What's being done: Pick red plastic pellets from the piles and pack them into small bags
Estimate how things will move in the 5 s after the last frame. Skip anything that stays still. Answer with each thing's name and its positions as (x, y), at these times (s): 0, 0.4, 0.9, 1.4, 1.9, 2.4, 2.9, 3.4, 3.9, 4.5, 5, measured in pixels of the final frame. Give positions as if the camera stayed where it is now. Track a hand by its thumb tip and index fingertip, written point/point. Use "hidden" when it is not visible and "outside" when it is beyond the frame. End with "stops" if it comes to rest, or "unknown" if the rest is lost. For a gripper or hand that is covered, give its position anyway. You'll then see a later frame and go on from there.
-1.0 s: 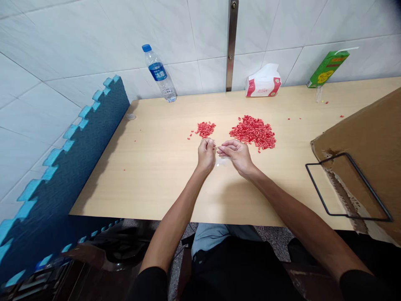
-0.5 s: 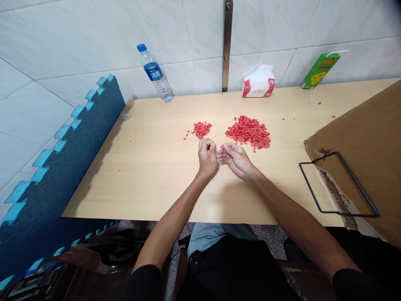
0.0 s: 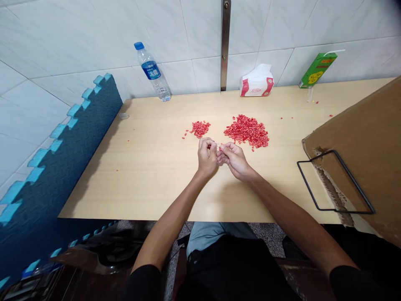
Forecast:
left hand: (216, 142)/(215, 149) (218, 144)/(216, 149) (220, 144)/(218, 150) (219, 145)/(220, 144) (221, 146)/(221, 145) (224, 147)/(224, 145) stops

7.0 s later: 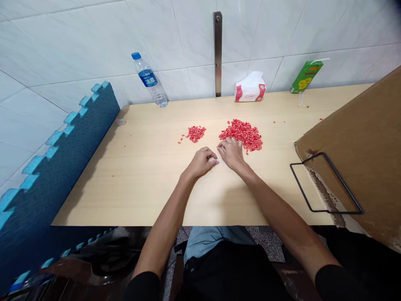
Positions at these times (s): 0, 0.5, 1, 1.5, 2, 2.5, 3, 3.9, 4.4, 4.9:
small clear plastic bag: (217, 161) (217, 159) (218, 157) (217, 155) (217, 153) (215, 154) (214, 156) stops
left hand: (218, 162)/(217, 160) (214, 157)/(216, 159) (215, 157)/(216, 158) (216, 155)/(216, 154) (217, 154)/(218, 153) (216, 153)/(217, 153) (214, 151)/(214, 153) (218, 151)/(217, 153) (218, 155)/(218, 156) (219, 155)/(217, 156)
right hand: (219, 147)/(218, 148) (225, 145)/(226, 144) (223, 152)/(219, 151) (219, 155)/(217, 156) (218, 151)/(218, 152) (216, 151)/(216, 152) (213, 154)/(214, 154) (214, 155)/(219, 159) (213, 162)/(219, 162) (213, 161)/(219, 161)

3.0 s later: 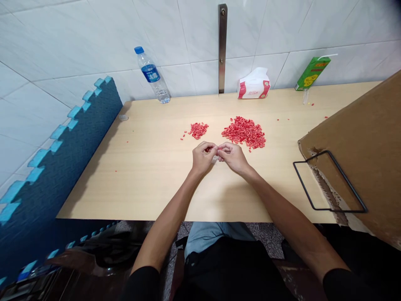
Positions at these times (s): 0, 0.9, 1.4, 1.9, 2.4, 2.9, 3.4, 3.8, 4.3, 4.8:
left hand: (216, 148)/(217, 150) (221, 148)/(220, 149) (221, 151)/(220, 153) stops
right hand: (216, 151)/(217, 151) (217, 152)/(221, 155) (216, 159)/(221, 158) (216, 158)/(221, 158) (216, 158)/(222, 158) stops

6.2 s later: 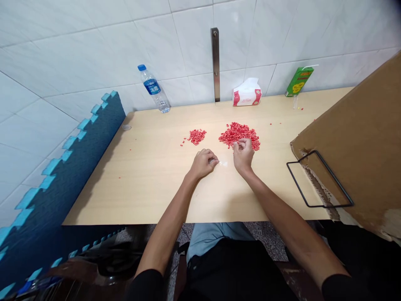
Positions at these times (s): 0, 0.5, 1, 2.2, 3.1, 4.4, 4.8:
red plastic pellet: (234, 144) (229, 152) (226, 154) (217, 157) stops
left hand: (218, 162)/(218, 162) (214, 156)/(216, 160) (210, 156)/(213, 156) (216, 158)/(219, 155) stops
right hand: (237, 142)/(238, 140) (229, 154)/(227, 151) (227, 156)/(224, 154) (218, 160)/(216, 160) stops

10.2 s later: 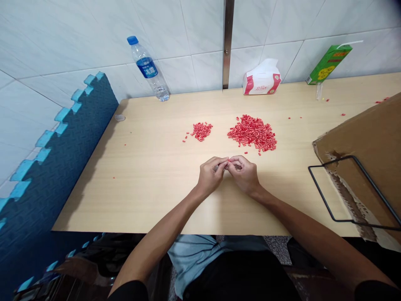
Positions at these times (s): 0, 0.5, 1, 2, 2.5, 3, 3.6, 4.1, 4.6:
red plastic pellet: (229, 160) (229, 160) (229, 160) (229, 160) (228, 161) hidden hidden (200, 148) (200, 148)
red plastic pellet: (246, 153) (246, 153) (246, 153) (246, 153) (246, 153) (245, 153) (245, 153) (241, 150) (232, 157)
left hand: (226, 163)/(230, 160) (226, 163)/(230, 160) (226, 164)/(231, 161) (226, 164)/(231, 161) (228, 163)/(228, 163) (206, 154)/(205, 147) (221, 164)/(220, 164) (219, 160)/(221, 161) (220, 159)/(222, 161)
right hand: (228, 163)/(229, 163) (228, 164)/(229, 163) (228, 164)/(229, 163) (229, 163)/(229, 163) (228, 164)/(227, 163) (245, 151)/(241, 152) (248, 154)/(247, 153) (241, 151)/(240, 152) (232, 158)/(235, 157)

